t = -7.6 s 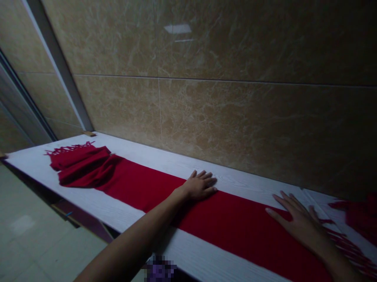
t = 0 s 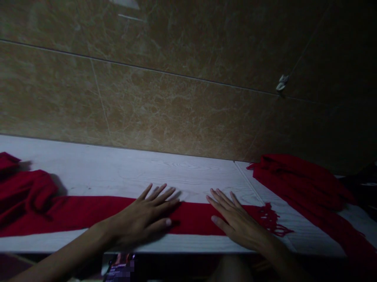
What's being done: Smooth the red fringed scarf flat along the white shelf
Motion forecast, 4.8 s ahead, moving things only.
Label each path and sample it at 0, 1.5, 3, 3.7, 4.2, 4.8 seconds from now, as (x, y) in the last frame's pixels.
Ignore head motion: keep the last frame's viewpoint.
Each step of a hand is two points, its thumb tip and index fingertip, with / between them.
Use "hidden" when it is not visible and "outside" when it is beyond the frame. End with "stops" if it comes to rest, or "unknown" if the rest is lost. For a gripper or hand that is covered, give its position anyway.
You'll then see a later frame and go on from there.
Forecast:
red fringed scarf: (115, 210) (134, 215) (123, 208) (106, 209) (109, 210) (103, 210)
left hand: (172, 223)/(183, 198) (218, 234)/(225, 211) (187, 209)/(192, 190) (159, 216)/(164, 194) (161, 227)/(170, 200) (152, 209)/(161, 196)
right hand: (209, 218)/(204, 197) (275, 236)/(265, 231) (221, 218)/(215, 198) (224, 222)/(216, 207) (223, 222)/(217, 203) (222, 217)/(217, 200)

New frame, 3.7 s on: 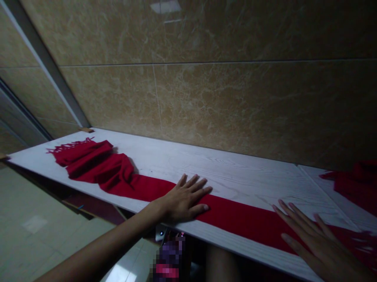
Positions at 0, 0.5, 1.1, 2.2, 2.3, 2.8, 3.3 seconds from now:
red fringed scarf: (162, 190) (164, 192) (160, 191) (162, 187) (161, 187) (164, 191) (184, 199)
left hand: (209, 209)/(211, 188) (212, 220)/(218, 196) (202, 201)/(208, 190) (206, 191)/(196, 194) (204, 189)/(195, 193) (209, 210)/(216, 191) (182, 197)/(188, 183)
right hand: (284, 238)/(270, 216) (283, 238)/(271, 212) (281, 231)/(270, 208) (221, 191)/(226, 203) (221, 191)/(226, 204) (215, 205)/(212, 189) (213, 214)/(211, 192)

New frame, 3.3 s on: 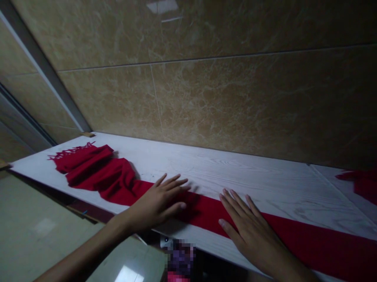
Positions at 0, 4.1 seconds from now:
red fringed scarf: (188, 207) (167, 198)
left hand: (186, 206)/(192, 189) (116, 184)/(107, 196)
right hand: (220, 222)/(217, 198) (238, 218)/(233, 196)

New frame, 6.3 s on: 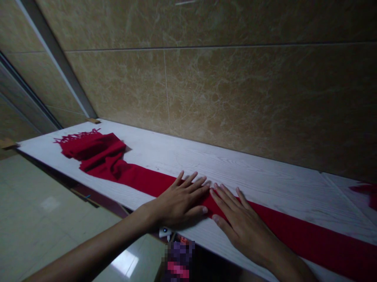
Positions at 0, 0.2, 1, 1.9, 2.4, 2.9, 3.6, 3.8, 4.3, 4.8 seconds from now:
red fringed scarf: (165, 184) (165, 185) (187, 201) (184, 200) (190, 207) (190, 201) (192, 204) (195, 199) (191, 197) (182, 196)
left hand: (209, 213)/(212, 187) (211, 214)/(214, 187) (204, 186)/(198, 187) (203, 187)/(197, 189) (201, 190)/(207, 181) (193, 216)/(202, 186) (204, 217)/(210, 187) (207, 213)/(211, 184) (192, 207)/(201, 184) (171, 193)/(179, 174)
right hand: (211, 217)/(208, 192) (211, 216)/(209, 192) (211, 189)/(213, 190) (209, 187)/(218, 196) (213, 192)/(207, 180) (211, 216)/(211, 188) (207, 220)/(208, 188) (206, 211)/(208, 186) (207, 216)/(206, 189) (213, 217)/(211, 191)

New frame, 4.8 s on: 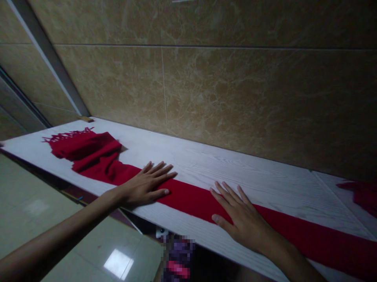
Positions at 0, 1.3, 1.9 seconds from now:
red fringed scarf: (180, 196) (214, 206) (214, 205)
left hand: (168, 193)/(176, 174) (216, 207)/(216, 185) (216, 210)/(216, 187)
right hand: (210, 216)/(208, 190) (267, 215)/(262, 195) (267, 217)/(262, 196)

